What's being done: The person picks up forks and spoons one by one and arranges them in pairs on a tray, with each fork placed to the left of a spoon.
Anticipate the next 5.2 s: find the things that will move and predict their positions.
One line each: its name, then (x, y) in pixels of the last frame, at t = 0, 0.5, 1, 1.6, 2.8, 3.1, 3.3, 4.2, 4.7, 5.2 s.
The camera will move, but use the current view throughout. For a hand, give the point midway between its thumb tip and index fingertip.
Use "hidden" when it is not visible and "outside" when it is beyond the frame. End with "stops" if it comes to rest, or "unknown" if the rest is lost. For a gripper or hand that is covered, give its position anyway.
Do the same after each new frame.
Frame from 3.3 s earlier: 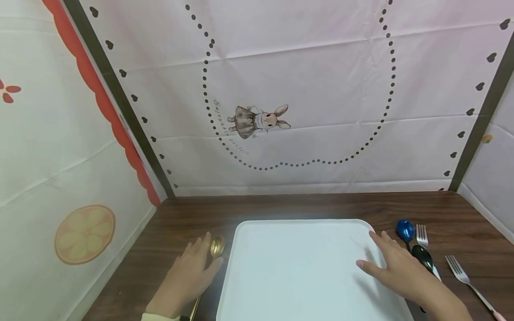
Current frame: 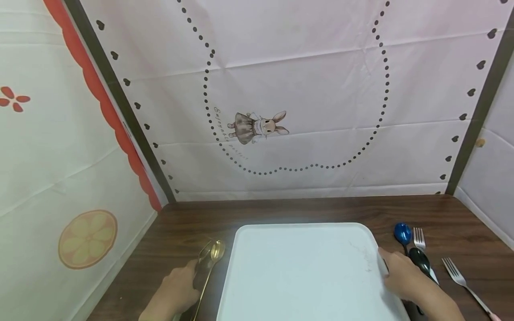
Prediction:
fork with pale green handle: (195, 269) (199, 266) (205, 265) (210, 267) (218, 269) (224, 268) (226, 267) (234, 269) (237, 269) (239, 271)
left hand: (187, 275) (191, 271) (196, 269) (202, 269) (213, 266) (216, 268) (218, 269) (225, 277) (227, 277) (233, 273)

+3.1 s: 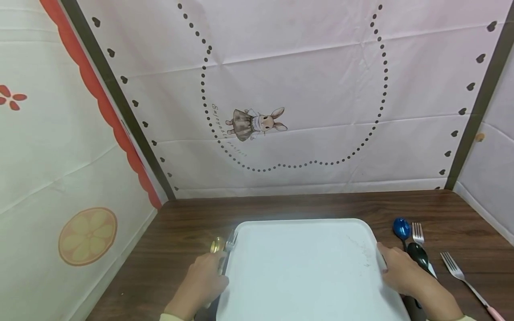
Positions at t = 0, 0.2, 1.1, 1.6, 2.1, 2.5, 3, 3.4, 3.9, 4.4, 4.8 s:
fork with pale green handle: (223, 265) (225, 264) (233, 266) (236, 266) stops
left hand: (215, 264) (217, 265) (224, 273) (226, 273) (232, 269) (232, 279) (231, 286) (230, 281) (228, 272) (221, 269) (218, 272)

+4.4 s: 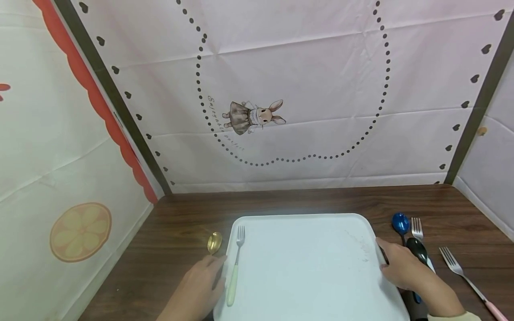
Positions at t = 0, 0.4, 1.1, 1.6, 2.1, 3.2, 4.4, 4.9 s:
left hand: (218, 266) (215, 268) (207, 265) (205, 267) (202, 270) (198, 271) (200, 267) (204, 265)

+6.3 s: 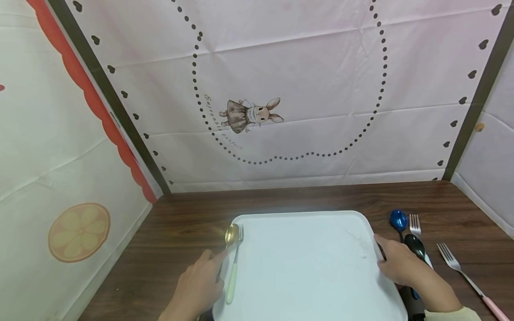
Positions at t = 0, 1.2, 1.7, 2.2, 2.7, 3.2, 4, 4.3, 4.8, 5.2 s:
long gold spoon: (218, 269) (228, 268) (231, 267) (235, 267) (239, 269) (241, 270) (246, 271) (246, 271) (249, 269) (249, 268)
left hand: (216, 262) (224, 257) (228, 258) (232, 259) (234, 262) (236, 265) (237, 271) (239, 275) stops

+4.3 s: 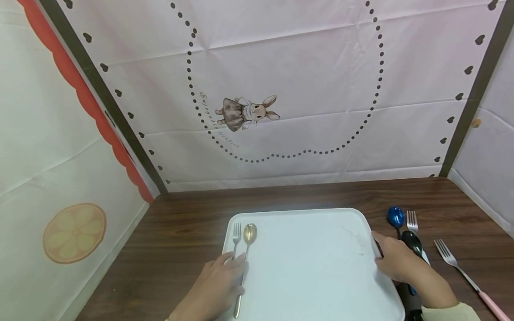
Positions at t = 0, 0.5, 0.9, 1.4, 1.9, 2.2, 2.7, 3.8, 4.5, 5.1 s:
left hand: (237, 275) (238, 275) (239, 275) (239, 275) (236, 262) (230, 255) (225, 251) (218, 245) (217, 249) (216, 252)

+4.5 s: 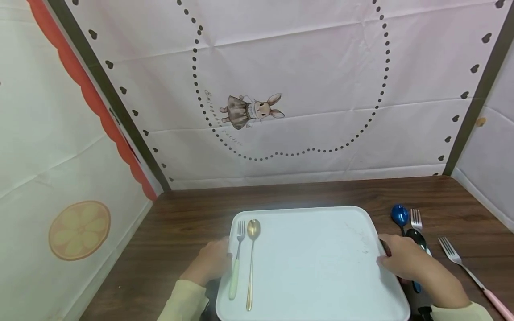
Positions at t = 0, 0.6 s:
right hand: (367, 246) (376, 239)

